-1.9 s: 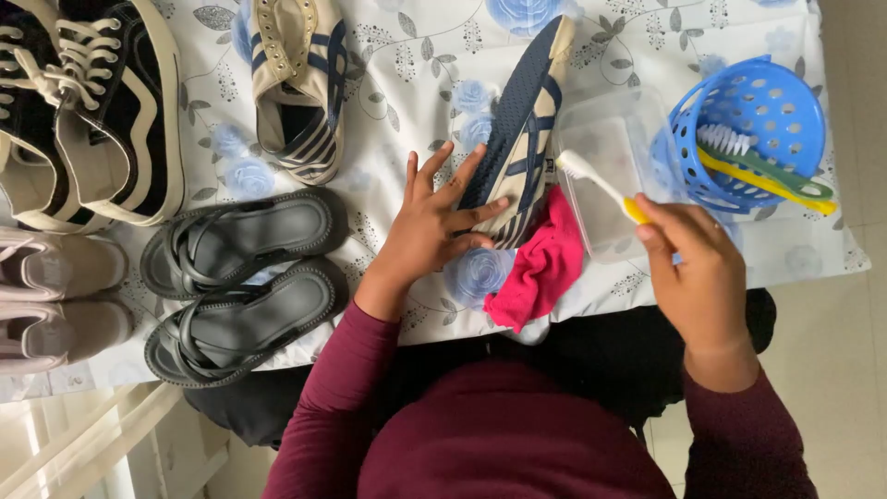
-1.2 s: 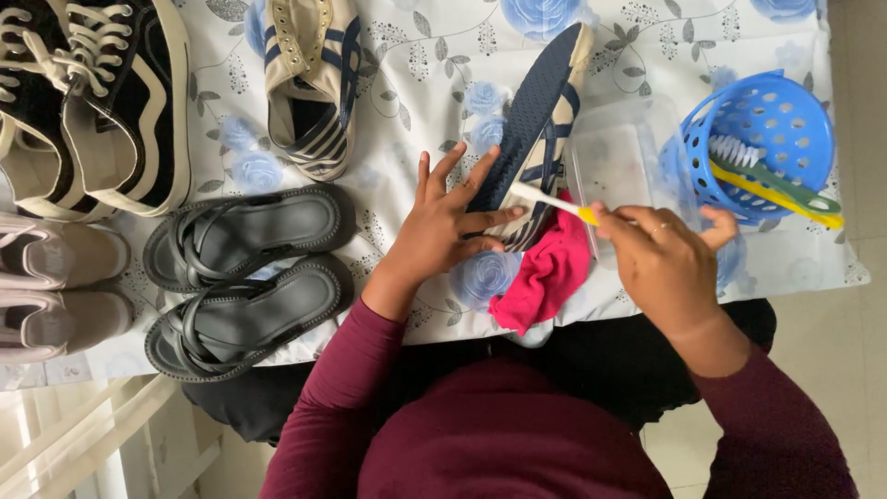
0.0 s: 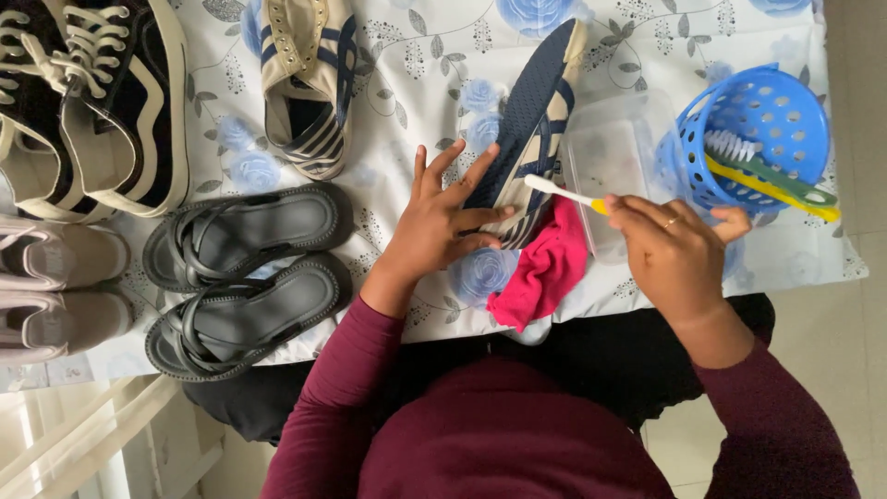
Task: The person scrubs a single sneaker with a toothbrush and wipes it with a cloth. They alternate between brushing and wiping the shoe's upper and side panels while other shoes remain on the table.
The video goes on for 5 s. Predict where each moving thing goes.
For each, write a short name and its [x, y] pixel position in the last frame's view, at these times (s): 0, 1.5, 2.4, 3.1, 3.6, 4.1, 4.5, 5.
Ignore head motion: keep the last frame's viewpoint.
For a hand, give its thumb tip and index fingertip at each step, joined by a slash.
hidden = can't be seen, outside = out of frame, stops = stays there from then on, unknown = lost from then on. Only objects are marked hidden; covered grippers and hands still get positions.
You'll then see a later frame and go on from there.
cream sneaker with navy stripes: [531, 136] [533, 137] [537, 137] [536, 133] [531, 130] [532, 126] [526, 121] [522, 118]
white and yellow toothbrush: [595, 204] [575, 231] [651, 200] [664, 195] [672, 191] [580, 195] [582, 168] [570, 173]
left hand: [503, 242]/[513, 214] [497, 264]/[512, 196] [512, 231]/[507, 192] [502, 221]/[514, 198] [497, 217]/[506, 197] [501, 216]/[502, 204] [502, 211]/[496, 202] [498, 206]/[490, 199]
right hand: [627, 207]/[604, 212] [607, 224]/[586, 237] [680, 229]/[668, 199] [687, 220]/[680, 190] [693, 216]/[691, 185] [612, 200]/[592, 188] [619, 170]/[594, 165] [607, 170]/[581, 167]

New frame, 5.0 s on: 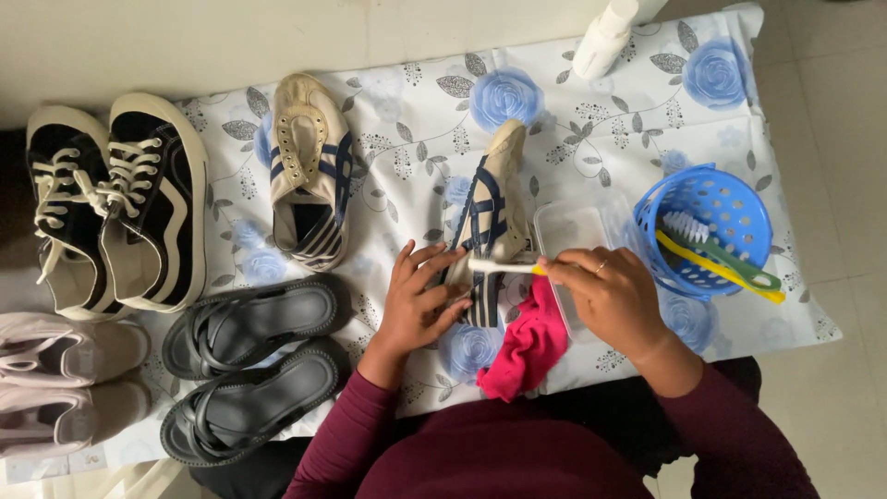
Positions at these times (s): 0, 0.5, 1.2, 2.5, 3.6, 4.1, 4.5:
white and yellow toothbrush: [534, 269] [546, 259] [536, 254] [542, 242] [599, 251] [592, 253] [585, 264]
left hand: [473, 299]/[466, 292] [475, 298]/[468, 291] [482, 300]/[473, 290] [463, 287]/[462, 272] [476, 288]/[460, 266] [471, 286]/[457, 256] [472, 285]/[465, 256]
right hand: [566, 266]/[543, 265] [577, 259]/[560, 262] [567, 259]/[541, 249] [576, 253]/[550, 235] [623, 294]/[615, 247] [620, 301]/[604, 252] [617, 312]/[599, 257]

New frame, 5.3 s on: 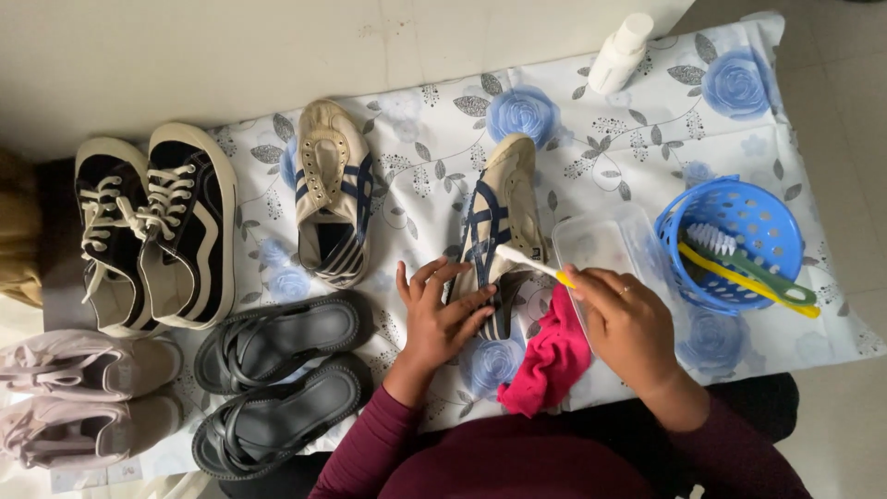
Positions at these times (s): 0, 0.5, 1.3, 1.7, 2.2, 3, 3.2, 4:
white and yellow toothbrush: [559, 274] [543, 285] [562, 272] [555, 247] [552, 237] [569, 259] [566, 276] [624, 281]
left hand: [494, 307]/[493, 290] [499, 314]/[463, 275] [501, 318]/[470, 279] [501, 316]/[469, 278] [501, 318]/[468, 278] [499, 312]/[488, 281] [489, 306]/[486, 276] [496, 312]/[495, 281]
right hand: [582, 291]/[566, 275] [573, 295]/[552, 282] [597, 263]/[566, 267] [595, 238]/[556, 242] [591, 222]/[551, 233] [608, 264]/[573, 250] [600, 292]/[569, 271] [643, 320]/[635, 281]

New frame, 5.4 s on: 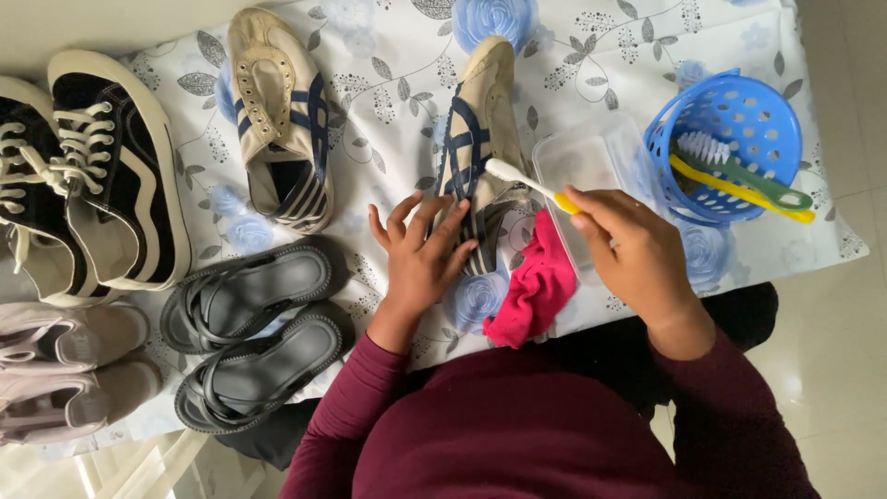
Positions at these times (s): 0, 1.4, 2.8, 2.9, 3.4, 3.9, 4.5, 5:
white and yellow toothbrush: [557, 198] [519, 156] [546, 135] [533, 156] [532, 141] [539, 131] [545, 146] [645, 178]
right hand: [577, 217]/[565, 190] [579, 140]/[538, 147] [586, 141]/[551, 138] [565, 163]/[539, 160] [545, 159]/[529, 139] [549, 152]/[534, 129] [576, 168]/[548, 149] [682, 209]/[656, 174]

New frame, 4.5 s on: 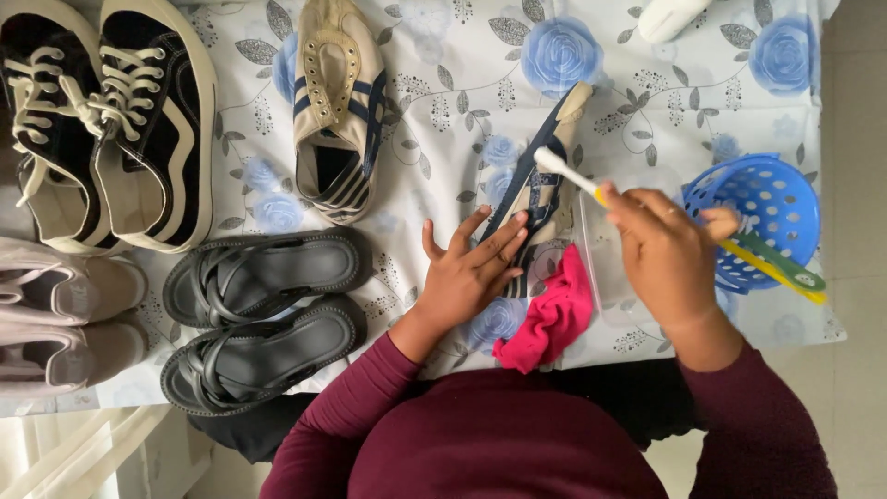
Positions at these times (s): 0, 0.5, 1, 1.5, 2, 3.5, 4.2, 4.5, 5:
cream sneaker with navy stripes: [541, 187] [538, 187] [543, 190] [541, 189] [541, 187] [532, 179] [528, 173] [530, 175] [534, 184]
white and yellow toothbrush: [596, 191] [685, 240] [640, 244] [644, 252] [614, 203] [599, 200] [581, 228] [577, 232] [592, 210]
left hand: [521, 264]/[526, 229] [524, 266]/[526, 230] [523, 269]/[526, 230] [522, 267]/[521, 228] [521, 266]/[524, 228] [507, 255]/[498, 212] [499, 248]/[486, 204] [502, 248]/[489, 206] [512, 257]/[508, 219]
right hand: [621, 218]/[600, 195] [712, 275]/[695, 238] [660, 275]/[650, 246] [665, 288]/[653, 243] [620, 234]/[614, 201] [606, 230]/[590, 205] [584, 261]/[573, 231] [585, 267]/[569, 233] [596, 261]/[593, 209]

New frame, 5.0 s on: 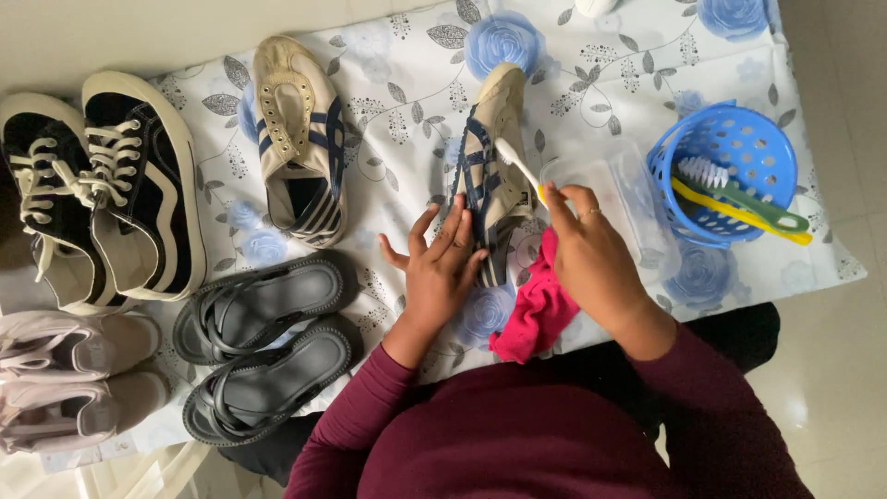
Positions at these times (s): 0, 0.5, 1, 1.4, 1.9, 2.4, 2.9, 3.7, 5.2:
cream sneaker with navy stripes: [489, 173] [488, 167] [499, 175] [497, 175] [499, 176] [500, 176] [504, 163] [491, 169] [486, 167]
white and yellow toothbrush: [539, 189] [523, 212] [608, 220] [595, 229] [615, 233] stops
bright pink cloth: [534, 305] [534, 305] [534, 305] [534, 305] [512, 303] [489, 188] [476, 204] [503, 261] [503, 214]
left hand: [484, 249]/[470, 212] [480, 241]/[462, 205] [496, 255]/[486, 217] [491, 254]/[469, 210] [490, 255]/[464, 209] [495, 253]/[470, 211] [503, 260]/[478, 213] [493, 250]/[456, 203] [491, 247]/[457, 203]
right hand: [563, 237]/[548, 187] [550, 261]/[530, 208] [623, 254]/[620, 220] [601, 260]/[605, 221] [531, 312]/[519, 298] [471, 172]/[465, 135] [503, 230]/[479, 208] [521, 242]/[495, 224] [500, 168]/[487, 141]

